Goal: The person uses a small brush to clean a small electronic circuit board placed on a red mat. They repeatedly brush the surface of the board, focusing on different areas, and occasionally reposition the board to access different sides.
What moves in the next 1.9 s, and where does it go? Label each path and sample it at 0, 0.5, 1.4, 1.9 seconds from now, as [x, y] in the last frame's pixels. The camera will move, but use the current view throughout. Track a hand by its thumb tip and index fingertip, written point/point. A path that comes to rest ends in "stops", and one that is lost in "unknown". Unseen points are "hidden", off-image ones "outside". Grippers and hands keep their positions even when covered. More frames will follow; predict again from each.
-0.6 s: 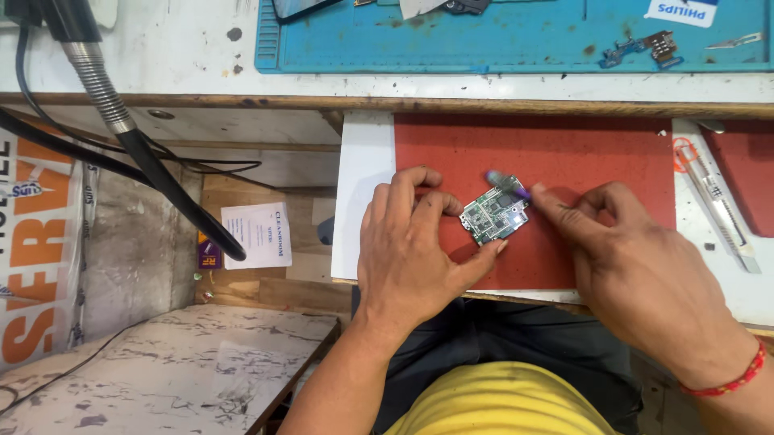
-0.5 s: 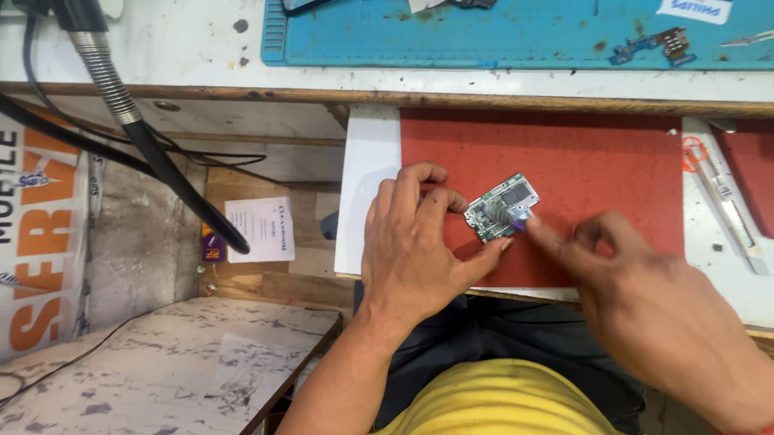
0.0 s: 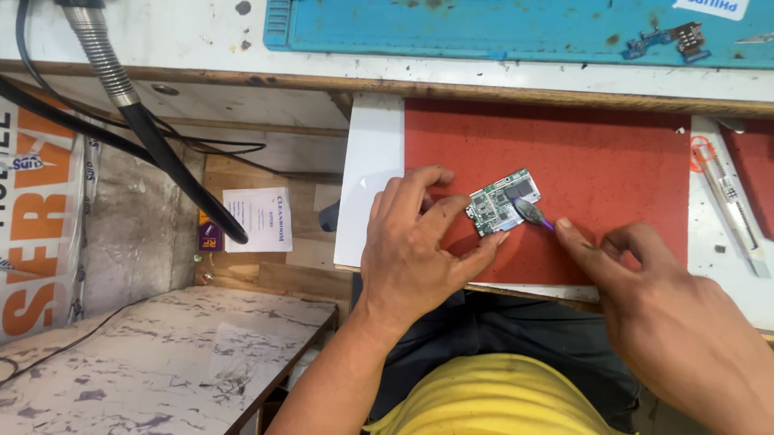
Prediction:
small purple-handled brush: [542, 221] [518, 219] [510, 208] [523, 198]
right hand: [612, 293]/[570, 220] [598, 277]/[545, 220] [576, 263]/[524, 207] [611, 253]/[554, 195]

